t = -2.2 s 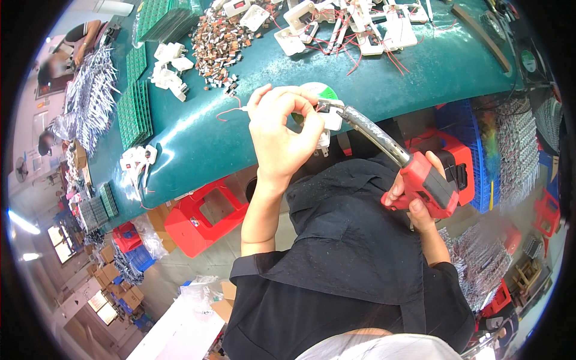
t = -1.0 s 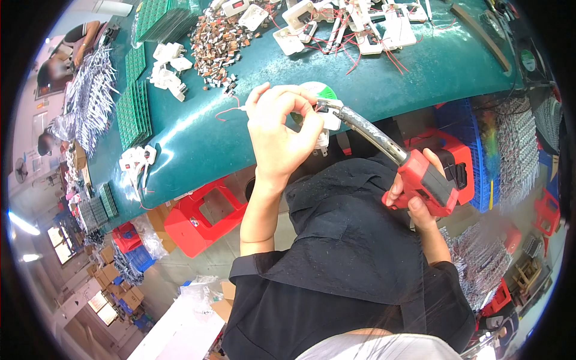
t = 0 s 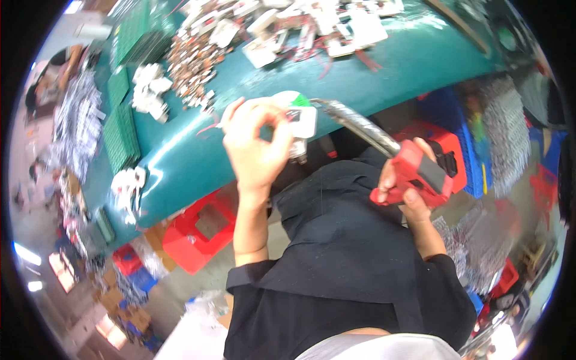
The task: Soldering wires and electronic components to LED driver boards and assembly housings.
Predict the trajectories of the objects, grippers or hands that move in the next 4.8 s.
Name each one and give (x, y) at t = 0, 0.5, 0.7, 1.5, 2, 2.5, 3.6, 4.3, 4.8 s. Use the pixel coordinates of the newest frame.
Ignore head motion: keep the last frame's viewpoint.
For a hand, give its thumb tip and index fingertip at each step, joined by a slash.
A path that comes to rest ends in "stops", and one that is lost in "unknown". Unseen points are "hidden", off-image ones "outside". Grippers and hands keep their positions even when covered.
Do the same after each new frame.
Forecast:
red soldering gun: (412, 167) (430, 156) (441, 157) (375, 122) (312, 103) (350, 107) (362, 119) (432, 117) (443, 120)
white wired housing with stem: (301, 121) (249, 109) (235, 98) (253, 79) (264, 76) (306, 106) (320, 119) (142, 176) (137, 178)
left hand: (284, 119)/(280, 122) (238, 95)/(237, 85) (233, 82)/(235, 78) (250, 50)/(252, 48) (258, 75)/(257, 71) (289, 109)/(284, 112) (260, 136)/(258, 121) (125, 205)/(121, 206) (212, 101)/(203, 84)
right hand: (406, 195)/(416, 130) (422, 178)/(426, 123) (431, 178)/(440, 127) (340, 147)/(402, 97) (294, 124)/(329, 82) (316, 126)/(364, 85) (326, 138)/(376, 86) (404, 115)/(436, 75) (415, 129)/(453, 82)

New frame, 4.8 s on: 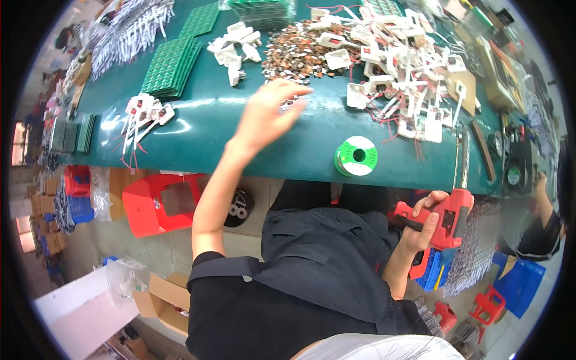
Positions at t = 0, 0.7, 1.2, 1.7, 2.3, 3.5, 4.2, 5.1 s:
red soldering gun: (452, 214) (452, 214) (451, 214) (405, 173) (403, 165) (388, 169) (405, 172) (385, 167)
white wired housing with stem: hidden (359, 85) (303, 103) (371, 152) (350, 174) (343, 184) (346, 191) (361, 172)
left hand: (300, 105)/(303, 86) (364, 103)/(348, 68) (304, 84)/(293, 34) (366, 166)/(377, 136) (344, 166)/(341, 145) (339, 166)/(347, 154) (336, 164)/(330, 133) (349, 185)/(343, 192)
right hand: (435, 212)/(467, 194) (433, 209)/(470, 195) (430, 207)/(470, 192) (373, 173)/(426, 158) (371, 166)/(421, 148) (367, 171)/(405, 149) (377, 175)/(421, 152) (365, 176)/(402, 145)

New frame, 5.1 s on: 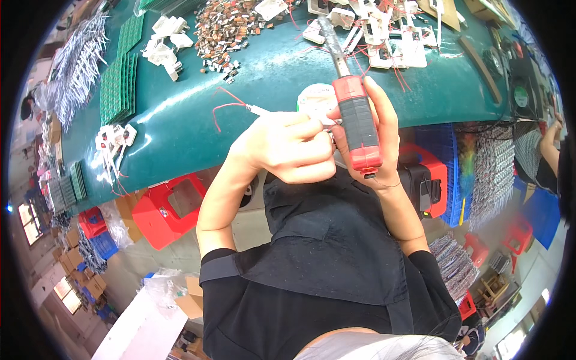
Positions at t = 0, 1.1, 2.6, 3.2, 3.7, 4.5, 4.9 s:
red soldering gun: (356, 112) (439, 173) (444, 166) (436, 165) (434, 167) (433, 165) (444, 169)
white wired housing with stem: (328, 126) (329, 149) (337, 149) stops
left hand: (320, 144)/(312, 156) (311, 115)/(299, 114) (317, 115)/(303, 118) stops
right hand: (336, 129)/(369, 80) (432, 201)/(442, 132) (423, 199)/(437, 125) (414, 198)/(430, 128) (412, 203)/(426, 130) (412, 202)/(422, 129) (417, 204)/(429, 130)

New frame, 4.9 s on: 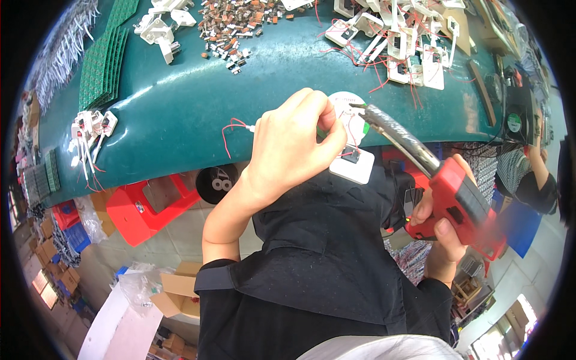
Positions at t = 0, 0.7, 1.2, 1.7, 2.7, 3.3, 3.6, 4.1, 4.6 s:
red soldering gun: (456, 193) (443, 191) (445, 193) (495, 119) (443, 139) (439, 140) (443, 136) (473, 151) (476, 167)
white wired housing with stem: (352, 162) (351, 162) (350, 162) (337, 160) (348, 161) (349, 160) (335, 145) (75, 129) (75, 123)
left hand: (333, 122)/(322, 121) (331, 121)/(322, 121) (330, 121)/(321, 121) (324, 124)/(313, 124) (331, 125)/(320, 126) (332, 132)/(325, 126) (305, 131)/(316, 112) (71, 136)/(66, 134) (323, 0)/outside
right hand: (434, 226)/(442, 153) (425, 222)/(433, 154) (428, 225)/(437, 155) (487, 117)/(510, 110) (437, 170)/(441, 93) (431, 168)/(434, 94) (436, 162)/(435, 97) (465, 164)/(470, 116) (468, 186)/(480, 134)

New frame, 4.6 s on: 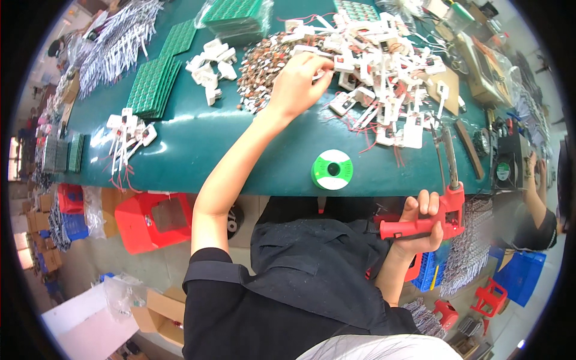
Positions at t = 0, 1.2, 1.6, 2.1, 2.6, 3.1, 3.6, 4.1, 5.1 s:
red soldering gun: (449, 210) (413, 199) (412, 203) (431, 198) (435, 205) (438, 211) (438, 219) (451, 211) (454, 221)
white wired housing with stem: hidden (348, 179) (372, 197) (393, 191) (400, 200) (407, 203) (404, 209) (257, 46) outside
left hand: (330, 77)/(331, 67) (346, 191)/(356, 150) (336, 188)/(342, 166) (285, 172)/(290, 161) (284, 180)/(286, 171) (276, 165)/(277, 161) (331, 198)/(340, 184) (212, 101)/(211, 94) (373, 42)/(372, 35)
right hand: (439, 225)/(454, 182) (373, 207)/(437, 170) (373, 208)/(432, 173) (401, 200)/(445, 174) (410, 210)/(447, 182) (414, 216)/(453, 189) (410, 223)/(452, 194) (436, 215)/(463, 187) (441, 222)/(465, 197)

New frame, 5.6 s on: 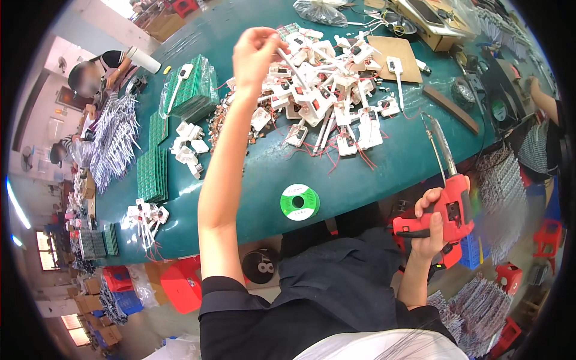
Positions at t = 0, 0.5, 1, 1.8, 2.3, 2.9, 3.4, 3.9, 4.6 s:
red soldering gun: (452, 205) (430, 204) (386, 197) (351, 187) (354, 195) (351, 197) (335, 210) (334, 210) (360, 216)
white wired housing with stem: (314, 105) (296, 122) (324, 224) (291, 215) (295, 215) (296, 214) (304, 205) stops
left hand: (278, 36)/(276, 33) (188, 88)/(187, 84) (201, 222)/(203, 222) (205, 197)/(213, 189) (286, 215)/(279, 208) (289, 213)/(281, 210) (300, 207)/(294, 202) (300, 209)/(291, 209) (298, 209)/(290, 212)
right hand: (437, 211)/(462, 175) (401, 217)/(447, 169) (350, 213)/(395, 159) (326, 200)/(359, 157) (329, 201)/(365, 164) (330, 199)/(362, 168) (319, 212)/(341, 186) (317, 215)/(338, 186) (330, 230)/(378, 175)

